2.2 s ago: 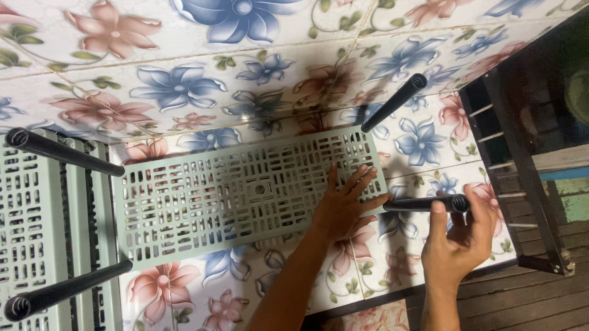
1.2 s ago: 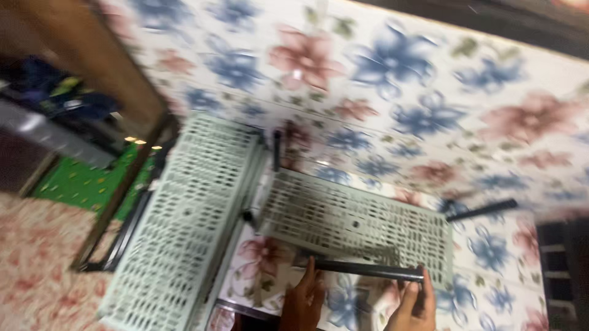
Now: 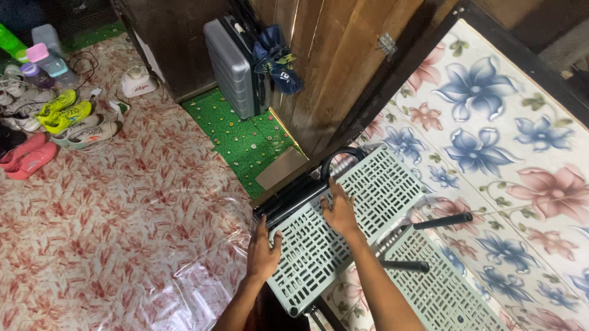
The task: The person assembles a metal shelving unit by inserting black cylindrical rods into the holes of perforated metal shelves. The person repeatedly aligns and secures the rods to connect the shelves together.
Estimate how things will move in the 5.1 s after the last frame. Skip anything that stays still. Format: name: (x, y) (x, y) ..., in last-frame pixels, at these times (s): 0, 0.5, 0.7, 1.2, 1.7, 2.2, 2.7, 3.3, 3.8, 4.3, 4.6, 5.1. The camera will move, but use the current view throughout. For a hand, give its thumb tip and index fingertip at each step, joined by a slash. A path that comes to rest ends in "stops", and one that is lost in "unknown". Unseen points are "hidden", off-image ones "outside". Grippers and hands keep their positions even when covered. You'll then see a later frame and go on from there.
black cylindrical rod: (405, 266) (405, 266) (405, 266) (405, 266) (405, 266) (405, 266) (405, 266) (405, 266) (412, 282) (440, 287) (441, 289) (426, 277)
left hand: (279, 231)/(262, 213) (286, 230)/(269, 215) (285, 230)/(269, 216) (321, 245)/(317, 222) outside/(427, 325) outside/(430, 301) (408, 329)/(429, 304) (396, 321)/(414, 293) (396, 306)/(400, 284) (432, 296)/(425, 275) (426, 293)/(423, 269) (406, 280)/(404, 265)
right hand: (324, 200)/(332, 178) (317, 195)/(320, 182) (318, 194)/(323, 180) (330, 236)/(330, 215) outside outside outside (418, 326)/(438, 320) (411, 297)/(406, 281) (455, 309)/(436, 281) (465, 316)/(445, 284) (429, 292)/(441, 274)

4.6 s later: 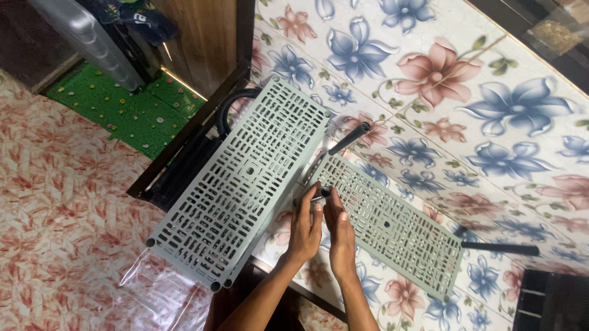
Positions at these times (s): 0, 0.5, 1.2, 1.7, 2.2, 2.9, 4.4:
left hand: (320, 205)/(316, 184) (314, 202)/(309, 188) (311, 201)/(308, 194) (314, 203)/(312, 191) (311, 205)/(313, 197) (311, 205)/(311, 199) (313, 206)/(317, 195)
right hand: (348, 211)/(336, 190) (321, 203)/(331, 183) (307, 189)/(317, 206) (320, 179)/(316, 201) (309, 192)/(322, 208) (306, 185)/(314, 202) (307, 189)/(322, 187)

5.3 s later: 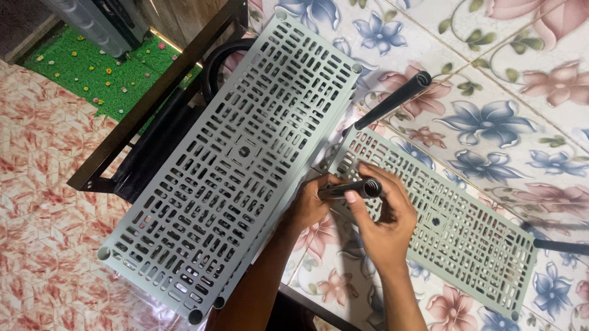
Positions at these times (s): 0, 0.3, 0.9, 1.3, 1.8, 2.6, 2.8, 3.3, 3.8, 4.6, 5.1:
right hand: (351, 194)/(365, 173) (348, 194)/(373, 182) (344, 194)/(360, 177) (355, 197)/(373, 167) (350, 197)/(381, 170) (361, 194)/(386, 163) (349, 199)/(371, 175) (365, 195)/(382, 171) (361, 195)/(380, 170) (358, 189)/(381, 170) (361, 191)/(376, 169)

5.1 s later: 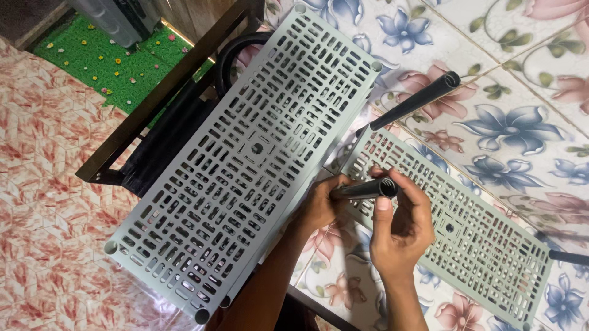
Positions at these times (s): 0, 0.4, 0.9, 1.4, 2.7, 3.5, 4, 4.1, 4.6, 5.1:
right hand: (379, 197)/(395, 174) (370, 197)/(408, 173) (362, 202)/(389, 185) (363, 210)/(388, 183) (357, 201)/(390, 181) (372, 197)/(414, 177) (372, 198)/(400, 188) (378, 204)/(396, 183) (379, 203)/(415, 178) (377, 203)/(413, 182)

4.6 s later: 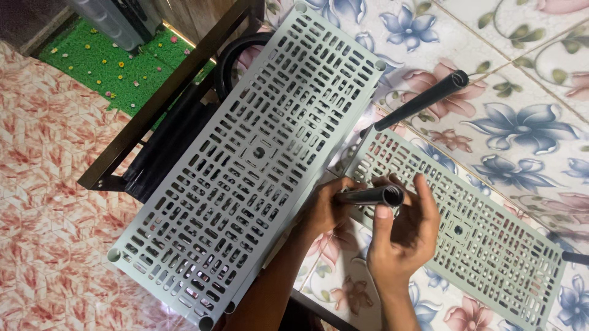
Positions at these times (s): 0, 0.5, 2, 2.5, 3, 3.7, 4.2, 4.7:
black cylindrical rod: (370, 196) (370, 195) (370, 199) (369, 195) (369, 192) (368, 200) (372, 194) (387, 198)
right hand: (382, 206)/(419, 180) (380, 206)/(416, 184) (381, 207)/(414, 176) (381, 205)/(432, 180) (383, 205)/(417, 182) (401, 200)/(407, 184) (385, 205)/(443, 179) (405, 205)/(436, 191)

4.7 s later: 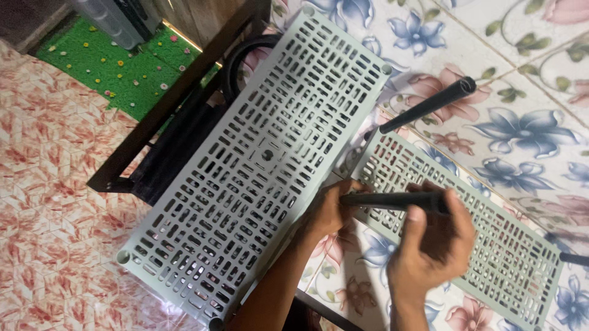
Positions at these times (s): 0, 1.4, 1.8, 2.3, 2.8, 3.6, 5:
black cylindrical rod: (394, 200) (178, 157) (180, 154) hidden hidden hidden hidden
left hand: (356, 202)/(364, 191) (174, 206)/(167, 195) (176, 200)/(157, 190) (246, 230)/(244, 205) (391, 212)/(400, 182) (409, 198)/(407, 164) (399, 141)/(398, 111)
right hand: (414, 208)/(445, 195) (206, 106)/(223, 85) (206, 114)/(223, 93) (340, 175)/(351, 151) (375, 206)/(391, 180) (530, 298)/(531, 273) (505, 215)/(524, 210)

